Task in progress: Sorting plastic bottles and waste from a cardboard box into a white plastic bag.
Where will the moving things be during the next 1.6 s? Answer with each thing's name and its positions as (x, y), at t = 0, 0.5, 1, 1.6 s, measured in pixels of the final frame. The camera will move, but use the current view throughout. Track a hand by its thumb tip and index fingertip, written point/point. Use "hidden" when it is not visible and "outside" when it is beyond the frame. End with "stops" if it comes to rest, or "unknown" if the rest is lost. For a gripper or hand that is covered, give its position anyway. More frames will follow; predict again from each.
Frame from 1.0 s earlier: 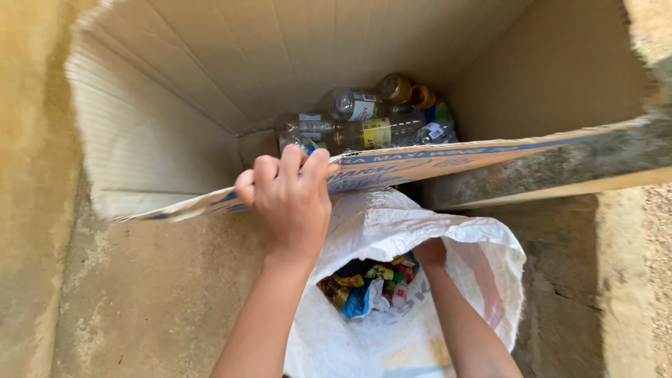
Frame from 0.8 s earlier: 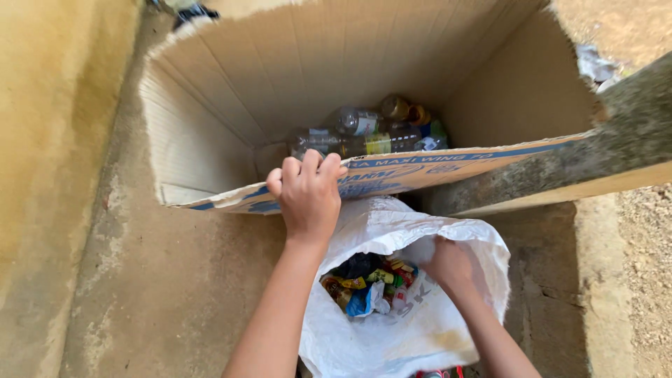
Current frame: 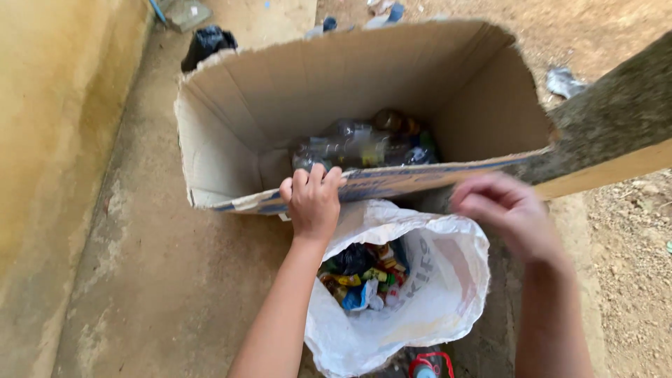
clear plastic bottle: (376, 209) (336, 160) stops
left hand: (341, 179)/(336, 175) (352, 184)/(350, 180) (347, 183)/(353, 181) (343, 176)/(352, 174)
right hand: (466, 204)/(460, 191) (352, 301)/(351, 289) (326, 318)/(343, 318) (378, 286)/(392, 265)

